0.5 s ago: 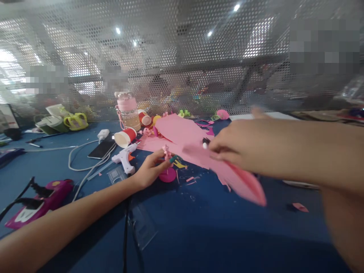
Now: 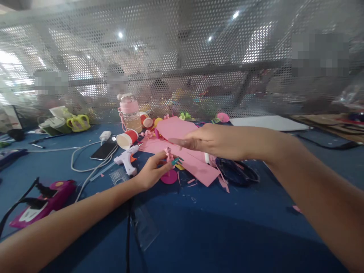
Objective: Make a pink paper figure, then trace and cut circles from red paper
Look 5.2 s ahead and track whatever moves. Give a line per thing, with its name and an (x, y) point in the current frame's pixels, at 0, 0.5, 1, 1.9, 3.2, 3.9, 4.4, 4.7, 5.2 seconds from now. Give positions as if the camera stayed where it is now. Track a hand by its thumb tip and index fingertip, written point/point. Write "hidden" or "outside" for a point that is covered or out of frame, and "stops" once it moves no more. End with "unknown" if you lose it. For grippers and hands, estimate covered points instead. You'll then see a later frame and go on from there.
pink paper figure on a round magenta base: (169, 165) (169, 167) (177, 158) (176, 159) (188, 137) (209, 103) (201, 109) (204, 108) (204, 108)
left hand: (175, 163)/(177, 160) (175, 163)/(173, 164) (178, 167)/(177, 150) (176, 166)/(174, 149) (175, 162)/(168, 140) (173, 162)/(171, 144) (173, 160)/(171, 143) (174, 161)/(171, 144) (171, 156)/(171, 144)
right hand: (178, 147)/(190, 154) (165, 154)/(173, 155) (174, 142)/(185, 147) (173, 137)/(178, 140) (189, 119)/(187, 118) (206, 100)/(206, 101) (200, 104)/(202, 104) (203, 102)/(205, 101) (174, 129)/(180, 123)

